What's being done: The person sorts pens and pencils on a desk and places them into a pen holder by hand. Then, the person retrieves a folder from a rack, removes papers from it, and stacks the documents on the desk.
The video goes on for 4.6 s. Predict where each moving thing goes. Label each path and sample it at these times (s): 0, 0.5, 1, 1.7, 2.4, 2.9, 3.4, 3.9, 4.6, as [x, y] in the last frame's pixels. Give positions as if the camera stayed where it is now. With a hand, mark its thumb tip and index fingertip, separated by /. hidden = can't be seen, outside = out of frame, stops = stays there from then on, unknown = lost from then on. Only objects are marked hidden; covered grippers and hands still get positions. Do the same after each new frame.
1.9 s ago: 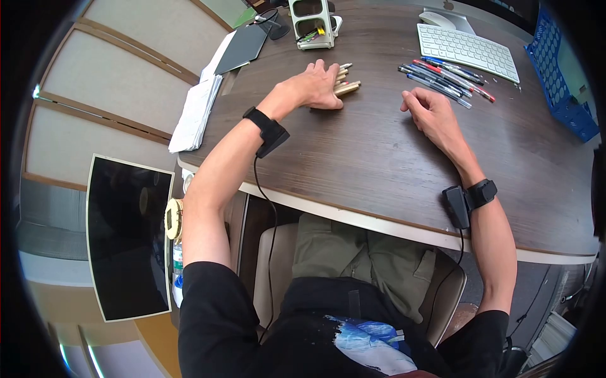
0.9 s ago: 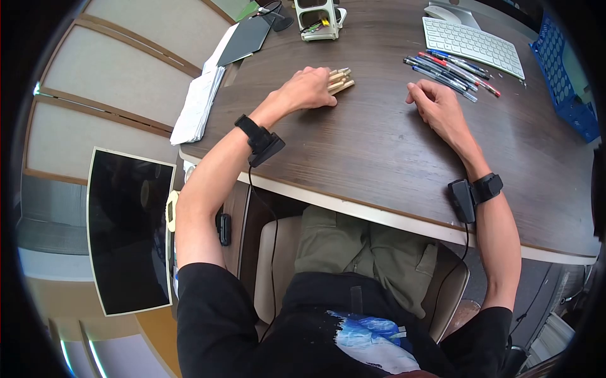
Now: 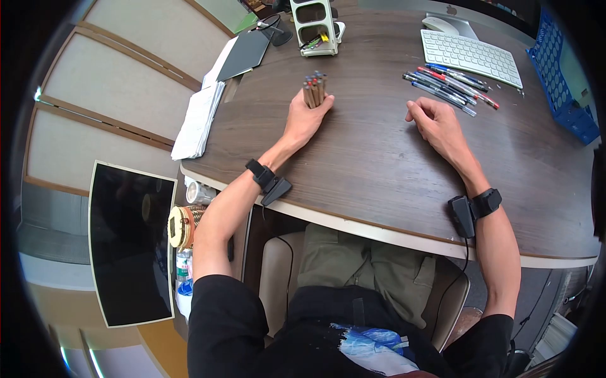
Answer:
bundle of natural wood pencils: [314, 93] [296, 30] [295, 17] [305, 15] [319, 10] stops
bundle of ballpoint pens: [450, 86] [450, 86] [450, 86] [450, 86] [450, 86] [453, 89] [442, 92] [427, 86] [380, 55]
left hand: [330, 94]/[323, 97] [303, 41]/[293, 39] [291, 21]/[287, 16] [302, 25]/[289, 3] [403, 40]/[416, 17] [445, 100]/[467, 75] [441, 105]/[445, 86] [424, 102]/[423, 83] [400, 58]/[393, 55]
right hand: [410, 104]/[413, 121] [409, 104]/[412, 120] [410, 103]/[412, 117] [413, 104]/[415, 119] [413, 107]/[414, 121] [411, 115]/[414, 126] stops

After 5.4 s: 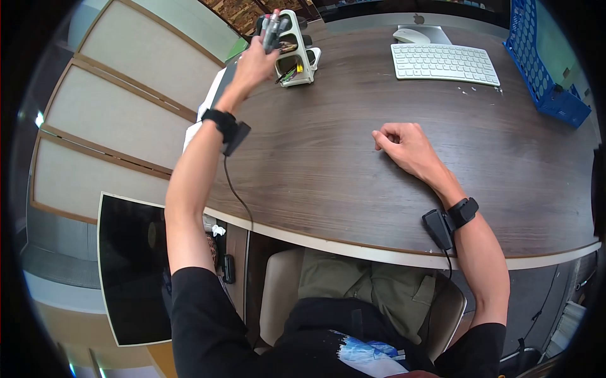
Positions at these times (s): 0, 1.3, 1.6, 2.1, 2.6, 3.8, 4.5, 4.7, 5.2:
bundle of ballpoint pens: [270, 38] [273, 25] [270, 26] [274, 25] stops
left hand: [277, 49]/[265, 45] [268, 33]/[264, 16] [280, 38]/[259, 24] [279, 13]/[257, 18] [258, 4]/[242, 10] [289, 189]/[284, 190] [274, 185]/[270, 194] [270, 187]/[267, 196] [267, 187]/[269, 193]
right hand: [377, 135]/[384, 148] [376, 133]/[383, 147] [373, 134]/[381, 148] [369, 135]/[375, 148] [366, 134]/[377, 151] [380, 134]/[392, 138] [400, 124]/[420, 132] [399, 123]/[418, 131] [394, 123]/[416, 132]

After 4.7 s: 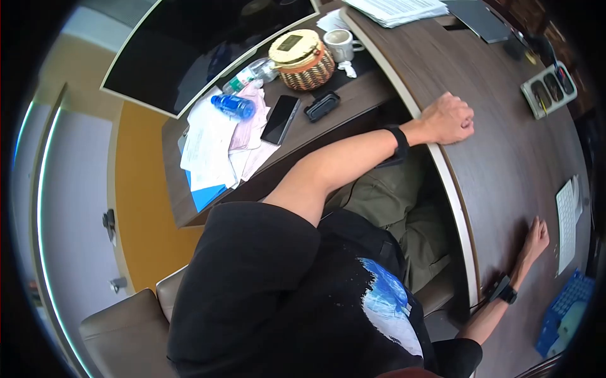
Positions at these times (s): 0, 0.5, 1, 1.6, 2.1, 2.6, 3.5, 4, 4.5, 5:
left hand: [470, 127]/[458, 126] [469, 125]/[461, 126] [469, 128]/[462, 124] [295, 113]/[278, 99] [286, 124]/[271, 113] [288, 121]/[270, 111] [290, 120]/[267, 111] [334, 93]/[322, 86] [497, 52]/[493, 56] [513, 64]/[509, 67]

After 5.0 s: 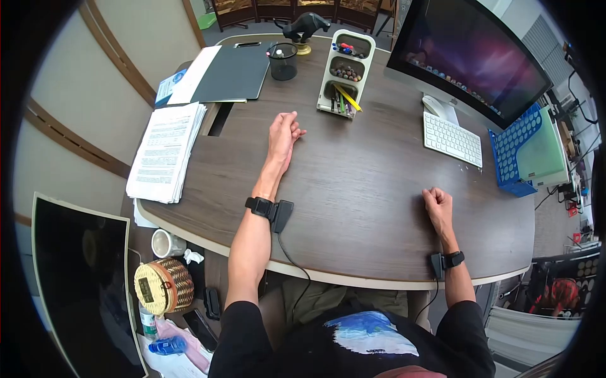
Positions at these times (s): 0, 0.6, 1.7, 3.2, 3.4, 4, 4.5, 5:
bundle of yellow, green and black pencils: [344, 99] [344, 99] [344, 100] [347, 156] [347, 158] [344, 157] stops
left hand: [293, 112]/[293, 120] [299, 116]/[298, 122] [300, 116]/[300, 123] [348, 145]/[351, 143] [348, 147]/[350, 145] [346, 144]/[349, 144] [346, 147]/[346, 147] [349, 150]/[347, 150]
right hand: [424, 189]/[435, 204] [367, 102]/[365, 109] [346, 89]/[329, 104] [351, 168]/[335, 169] [351, 167]/[334, 169] [351, 165]/[334, 161] [350, 166]/[333, 163] [350, 167]/[330, 168]

